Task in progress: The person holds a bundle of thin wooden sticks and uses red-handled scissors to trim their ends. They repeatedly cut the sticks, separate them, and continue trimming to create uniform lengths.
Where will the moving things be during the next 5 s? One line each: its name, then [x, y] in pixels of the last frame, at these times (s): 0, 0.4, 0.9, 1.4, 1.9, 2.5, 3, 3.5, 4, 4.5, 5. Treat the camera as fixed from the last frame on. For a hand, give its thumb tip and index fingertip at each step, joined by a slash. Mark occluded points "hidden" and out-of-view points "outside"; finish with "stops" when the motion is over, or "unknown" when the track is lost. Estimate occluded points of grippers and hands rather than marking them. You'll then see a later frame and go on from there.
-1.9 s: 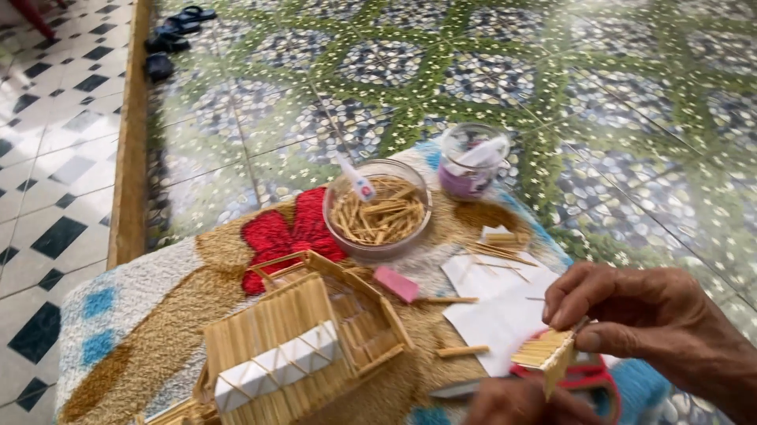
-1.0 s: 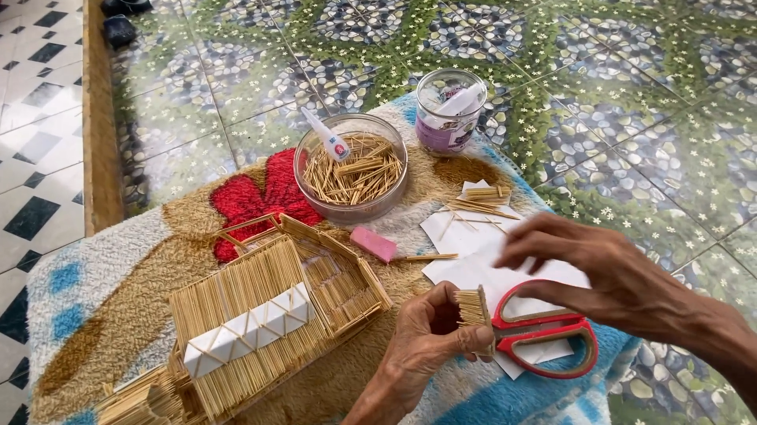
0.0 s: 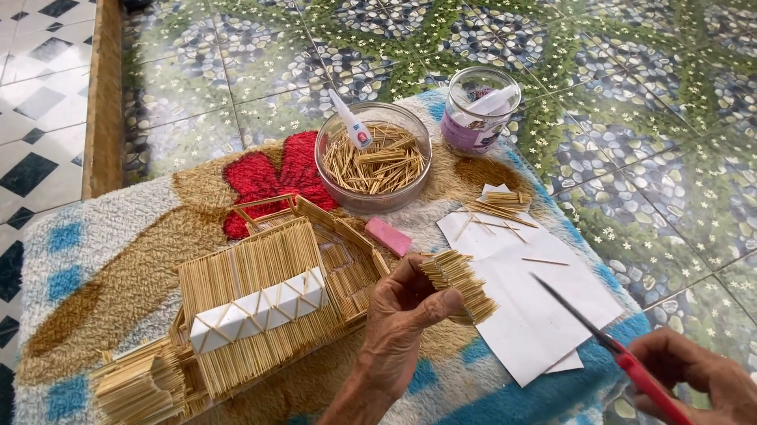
red-handled scissors: [622, 358] [594, 376] [580, 382] [575, 361] [571, 349] [562, 345] [560, 347] [561, 347] [560, 351] [557, 351] [552, 333]
small panel of thin wooden sticks: [459, 284] [466, 293] [469, 301] [466, 304] [462, 316] stops
left hand: [456, 297]/[444, 266] [470, 305]/[447, 276] [476, 314]/[455, 282] [480, 321]/[475, 286] [483, 337]/[480, 330] [490, 338]/[486, 332] [496, 339]/[494, 331] [492, 339]/[495, 334] [489, 344]/[495, 331] [490, 345]/[493, 325] [480, 323]/[490, 316]
right hand: [624, 408]/[617, 366] [596, 416]/[580, 378] [590, 411]/[572, 372] [591, 404]/[576, 358] outside/[583, 331] [580, 421]/[570, 324] [577, 423]/[568, 330] [579, 424]/[570, 329] [576, 388]/[572, 339] [571, 392]/[568, 340] [570, 381]/[577, 318]

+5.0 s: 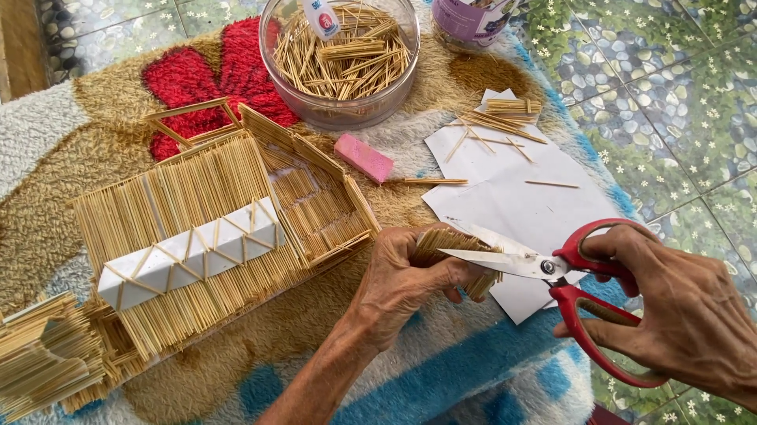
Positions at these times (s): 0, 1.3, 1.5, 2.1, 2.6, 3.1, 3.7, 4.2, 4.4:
red-handled scissors: [558, 269] [570, 220] stops
small panel of thin wooden sticks: [459, 256] [472, 262] [473, 263] [471, 263] stops
left hand: [481, 266]/[494, 256] [497, 268]/[499, 262] [496, 271]/[501, 261] [497, 268]/[501, 259] [499, 269]/[500, 262] [505, 272]/[505, 268] [500, 269]/[486, 231] [521, 290]/[511, 287] [518, 285]/[513, 284]
right hand: [572, 319]/[588, 250] [526, 284]/[522, 229] [522, 276]/[513, 241] [509, 269]/[510, 247] [506, 279]/[508, 248] [516, 264]/[511, 248] [500, 267]/[504, 270] [508, 274]/[513, 271] [503, 272]/[511, 268]

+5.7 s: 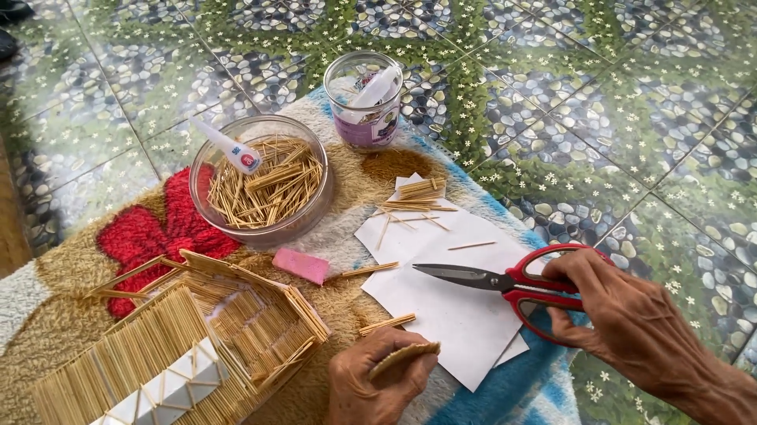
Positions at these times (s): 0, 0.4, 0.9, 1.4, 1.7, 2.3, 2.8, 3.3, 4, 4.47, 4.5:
red-handled scissors: [509, 282] [533, 275] [568, 294] outside outside outside outside outside [563, 292] [551, 292] [551, 292]
small panel of thin wooden sticks: [405, 357] [441, 337] [458, 321] stops
left hand: [436, 355]/[429, 346] [468, 360]/[452, 361] [500, 324]/[487, 282] outside outside outside unknown
right hand: [560, 315]/[552, 273] [584, 318]/[581, 273] [614, 343]/[646, 280] outside/[532, 410] outside outside outside outside [611, 350]/[601, 304] [592, 338]/[586, 298] [591, 337]/[584, 298]

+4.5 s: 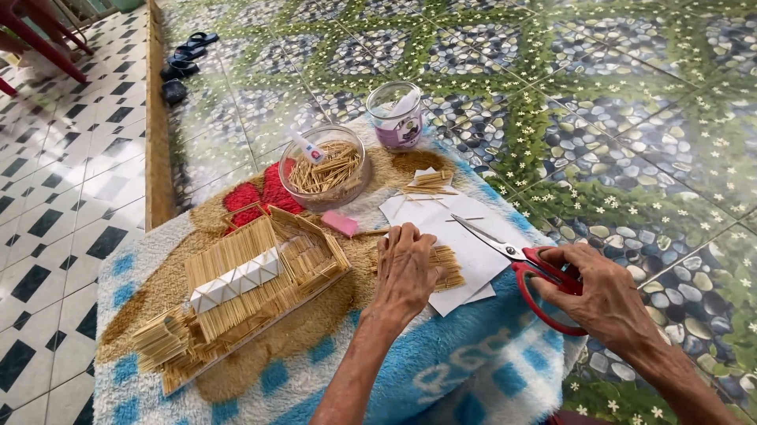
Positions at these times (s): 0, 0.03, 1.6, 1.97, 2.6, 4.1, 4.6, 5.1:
red-handled scissors: [520, 256] [521, 257] hidden hidden [447, 320] [458, 390] [461, 388] [447, 410]
small panel of thin wooden sticks: [444, 268] [444, 268] hidden hidden [326, 414] outside stops

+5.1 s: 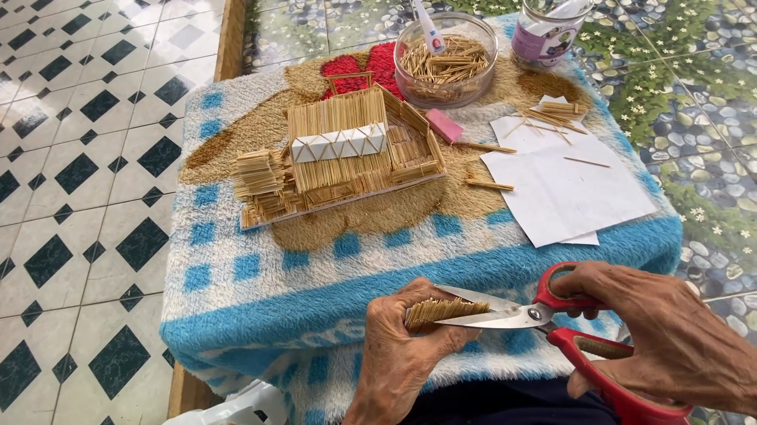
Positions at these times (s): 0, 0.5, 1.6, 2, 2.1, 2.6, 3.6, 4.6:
red-handled scissors: [544, 318] [547, 323] [562, 351] [563, 351] [560, 350] [557, 348] [546, 326] [540, 327]
small panel of thin wooden sticks: [446, 313] [449, 313] [466, 327] [464, 327] [461, 327] [468, 334] [457, 315] [460, 314]
left hand: [481, 326]/[479, 303] [487, 332]/[480, 317] [502, 345]/[500, 340] [499, 343]/[501, 344] [497, 346]/[495, 341] [503, 366]/[501, 338] [493, 334]/[498, 323] [495, 325]/[500, 321]
right hand: [560, 388]/[551, 302] [561, 394]/[561, 310] [563, 372]/[592, 354] [573, 369]/[585, 348] [577, 363]/[587, 347] [542, 397]/[579, 344] [538, 392]/[570, 323] [529, 365]/[548, 317]

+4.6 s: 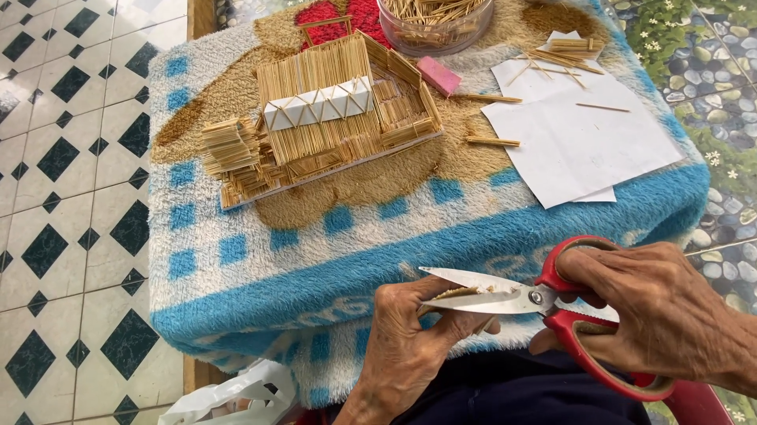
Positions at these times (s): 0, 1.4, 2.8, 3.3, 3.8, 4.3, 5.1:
red-handled scissors: [545, 300] [521, 216] [506, 221] [496, 234] [505, 235] [538, 169] [529, 149]
small panel of thin wooden sticks: [455, 296] [463, 229] [459, 247] [462, 262] [468, 267] [449, 237] [473, 284]
left hand: [495, 307]/[500, 301] [471, 231]/[484, 220] [462, 244]/[474, 234] [465, 253]/[478, 245] [470, 252]/[484, 237] [447, 226]/[468, 220] [464, 281]/[450, 190]
right hand: [533, 341]/[554, 288] [513, 298]/[542, 220] [510, 308]/[530, 225] [500, 318]/[522, 245] [518, 262]/[523, 237] [553, 212]/[557, 166] [487, 259]/[470, 234]

